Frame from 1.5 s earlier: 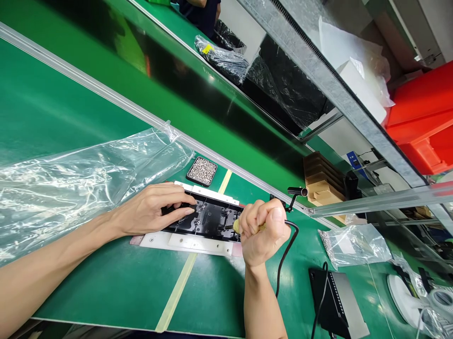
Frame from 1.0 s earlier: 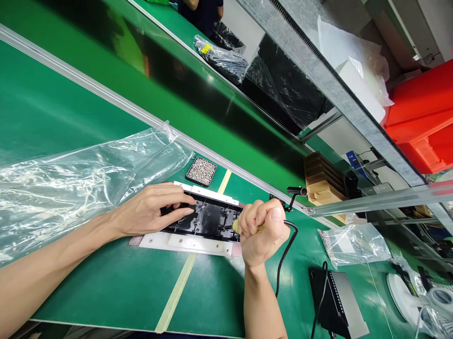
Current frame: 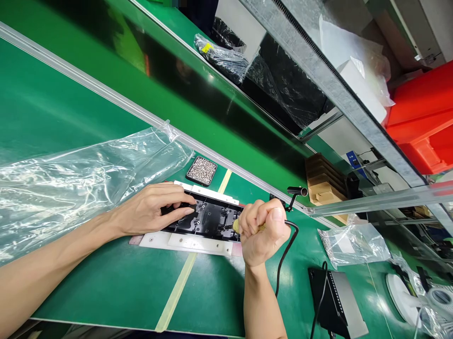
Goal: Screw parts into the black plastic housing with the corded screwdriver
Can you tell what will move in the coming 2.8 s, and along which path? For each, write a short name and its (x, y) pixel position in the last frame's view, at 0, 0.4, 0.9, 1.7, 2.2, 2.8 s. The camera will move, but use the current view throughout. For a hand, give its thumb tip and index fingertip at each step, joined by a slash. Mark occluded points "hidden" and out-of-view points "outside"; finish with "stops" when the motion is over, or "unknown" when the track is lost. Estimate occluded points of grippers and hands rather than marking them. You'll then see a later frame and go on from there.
yellow corded electric screwdriver: (251, 226) (251, 226) (250, 226) (254, 227) (266, 224) (271, 206)
right hand: (275, 199)/(259, 227) (275, 200)/(260, 229) (274, 200)/(260, 230) (274, 198)/(262, 230) (291, 197)/(280, 228) (308, 175)/(282, 203)

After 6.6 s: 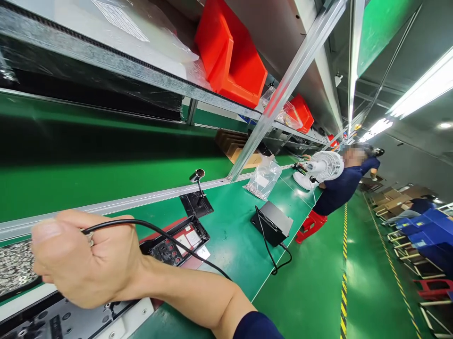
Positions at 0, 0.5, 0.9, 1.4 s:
yellow corded electric screwdriver: hidden hidden (82, 248) (32, 273)

